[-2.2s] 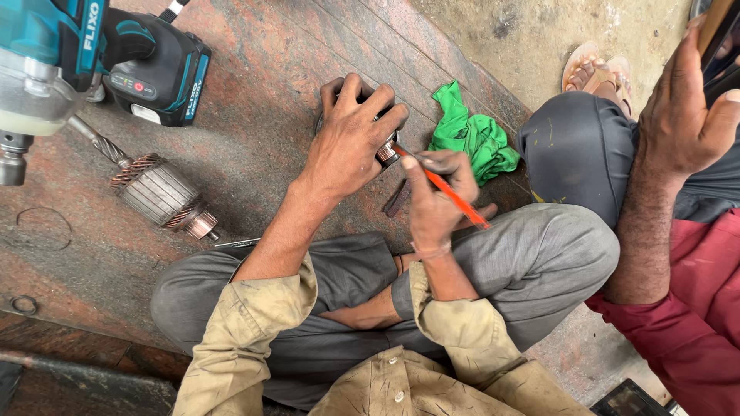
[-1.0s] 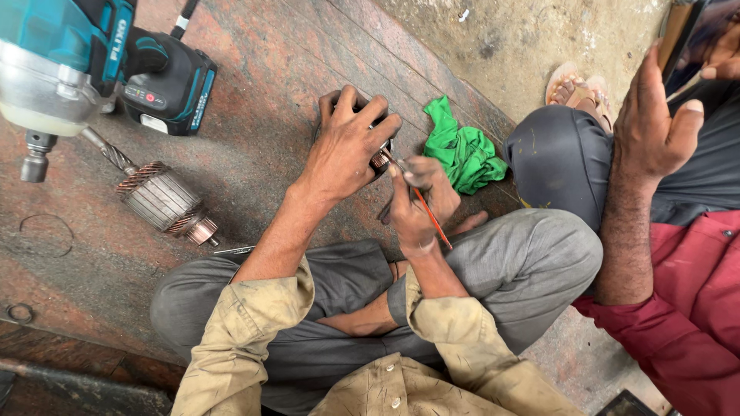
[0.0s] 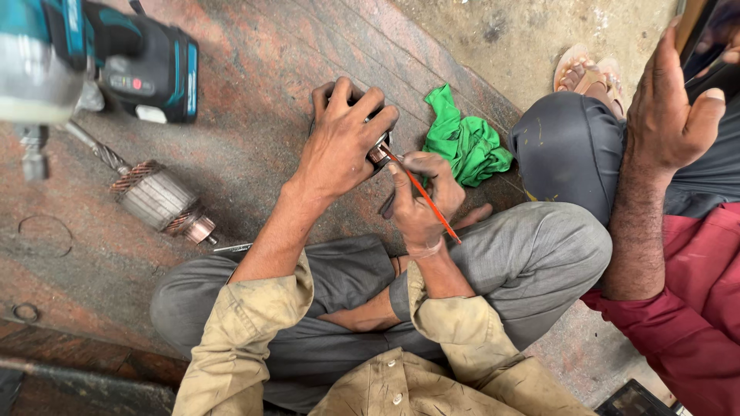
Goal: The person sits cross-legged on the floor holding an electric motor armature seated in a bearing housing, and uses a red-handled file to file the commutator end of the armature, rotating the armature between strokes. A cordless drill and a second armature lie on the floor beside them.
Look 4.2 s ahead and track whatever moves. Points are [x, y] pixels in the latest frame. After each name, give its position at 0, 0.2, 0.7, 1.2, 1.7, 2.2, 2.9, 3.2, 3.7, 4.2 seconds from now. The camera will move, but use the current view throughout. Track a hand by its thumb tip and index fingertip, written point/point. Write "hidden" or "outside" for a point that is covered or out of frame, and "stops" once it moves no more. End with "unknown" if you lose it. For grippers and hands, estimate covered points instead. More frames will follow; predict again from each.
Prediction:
red-orange hacksaw blade file: [421, 193] [429, 194] [423, 192] [421, 196] [419, 200] [442, 191] [436, 191] [434, 193] [425, 196] [425, 197]
right hand: [392, 163]/[411, 163] [401, 168]/[416, 157] [395, 161]/[406, 161] [393, 167]/[406, 169] [389, 162]/[402, 166] [404, 168]/[429, 168] [401, 168]/[426, 172] [399, 165]/[418, 172] [394, 166]/[417, 177] [394, 165]/[411, 177]

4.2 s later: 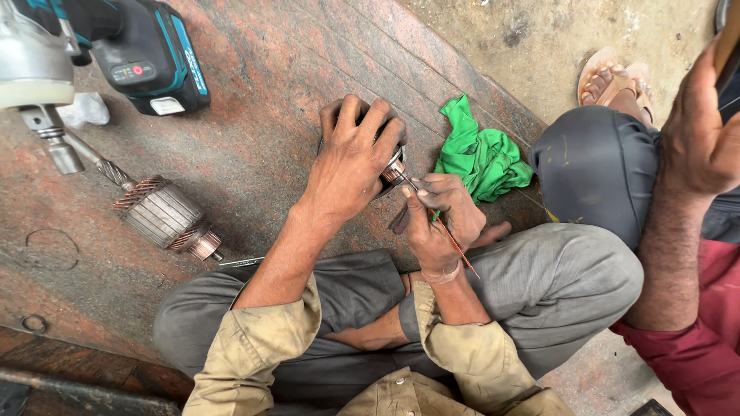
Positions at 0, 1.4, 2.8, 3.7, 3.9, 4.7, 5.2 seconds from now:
red-orange hacksaw blade file: [439, 222] [434, 214] [454, 200] [452, 210] [449, 205] [445, 209] [441, 201]
right hand: [407, 186]/[426, 200] [407, 180]/[428, 193] [414, 177]/[431, 178] [416, 179]/[439, 191] [413, 172]/[437, 184] [409, 180]/[436, 190] [410, 176]/[429, 183]

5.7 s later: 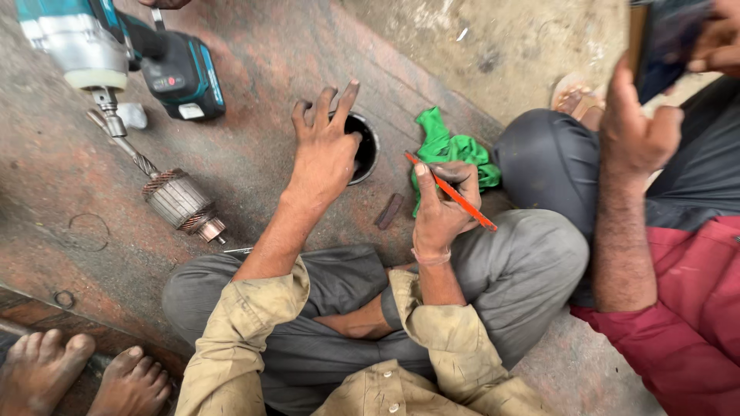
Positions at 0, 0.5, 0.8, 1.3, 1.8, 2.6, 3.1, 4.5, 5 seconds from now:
red-orange hacksaw blade file: [451, 192] [513, 231] [508, 228] [498, 216] [443, 170] [435, 174] [432, 182] [403, 204] [405, 202]
left hand: [353, 146]/[347, 150] [370, 146]/[364, 137] [359, 149]/[358, 134] [341, 136]/[325, 130] [349, 127]/[349, 113] [364, 165]/[368, 132] [359, 158]/[369, 129] stops
right hand: [420, 165]/[438, 174] [485, 200]/[502, 213] [480, 198]/[496, 210] [472, 193]/[487, 202] [419, 152]/[426, 149] [413, 163]/[421, 162] [397, 172]/[411, 167] [383, 182]/[394, 190] [380, 180]/[395, 186]

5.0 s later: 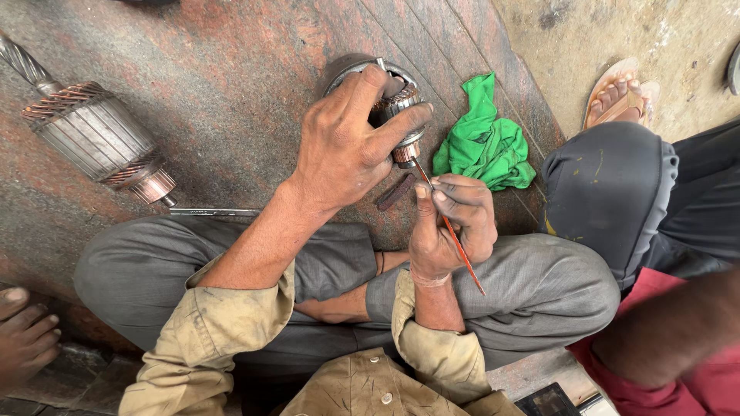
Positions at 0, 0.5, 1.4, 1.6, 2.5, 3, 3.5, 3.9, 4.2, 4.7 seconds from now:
red-orange hacksaw blade file: [447, 224] [425, 225] [431, 228] [431, 227] [459, 216] [447, 216] [439, 224] [438, 217] [457, 226] [447, 223]
left hand: [394, 136]/[424, 108] [391, 133]/[423, 109] [386, 137]/[414, 107] [381, 137]/[413, 106] [381, 141]/[422, 106] [385, 135]/[419, 110] [379, 136]/[417, 107] [379, 144]/[416, 106] stops
right hand: [418, 182]/[439, 199] [409, 181]/[418, 203] [415, 187]/[432, 198] [415, 184]/[434, 199] [428, 178]/[450, 191] [420, 169]/[440, 186] [416, 176]/[433, 197] [414, 171]/[432, 191] [430, 179]/[449, 200] [419, 180]/[441, 196]

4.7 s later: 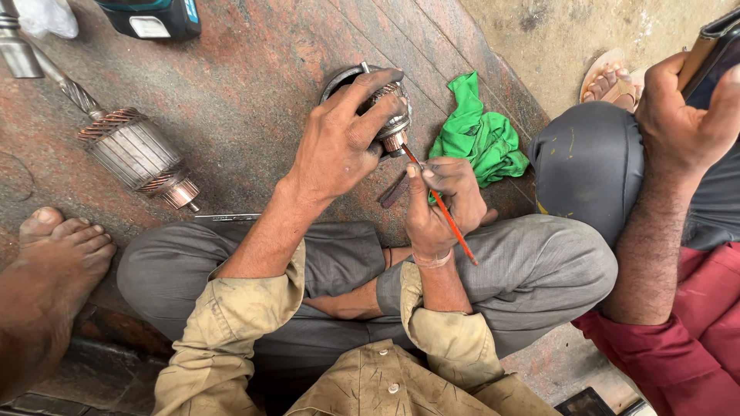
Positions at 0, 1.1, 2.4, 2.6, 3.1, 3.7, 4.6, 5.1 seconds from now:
red-orange hacksaw blade file: [438, 202] [429, 207] [462, 188] [462, 181] [454, 192] [455, 191] [438, 209] [445, 202]
small motor armature with copper commutator: [384, 112] [384, 114] [364, 111] [352, 105] [387, 115] stops
left hand: [371, 138]/[394, 103] [376, 139]/[399, 102] [356, 141]/[392, 92] [351, 138]/[376, 91] [374, 152]/[406, 98] [373, 145]/[411, 95] [371, 145]/[405, 102] [373, 142]/[405, 102]
right hand: [410, 165]/[430, 178] [406, 167]/[421, 182] [436, 147]/[449, 156] [433, 132]/[442, 147] [421, 156]/[437, 163] [421, 168]/[442, 170] [414, 170]/[430, 181] [417, 170]/[436, 178]

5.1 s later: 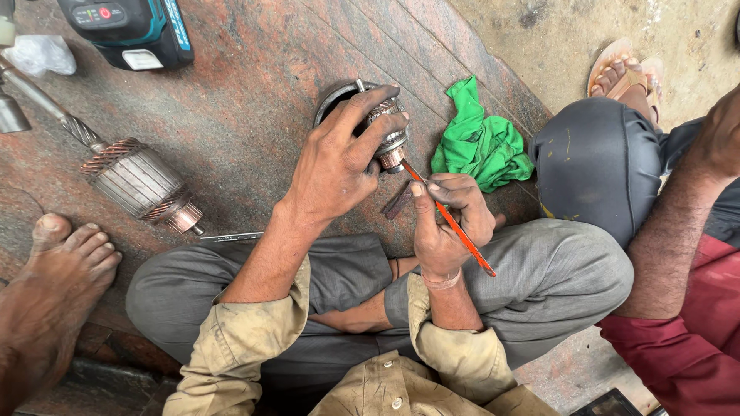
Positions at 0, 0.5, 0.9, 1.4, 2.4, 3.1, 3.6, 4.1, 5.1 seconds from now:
red-orange hacksaw blade file: [447, 216] [440, 221] [447, 220] [433, 213] [433, 221] [444, 219] [434, 223] [450, 223] [432, 219]
left hand: [370, 158]/[399, 118] [369, 154]/[398, 118] [370, 148]/[390, 117] [366, 150]/[389, 114] [368, 160]/[389, 107] [364, 156]/[387, 103] [364, 158]/[384, 108] [365, 158]/[384, 113] [366, 163]/[396, 114]

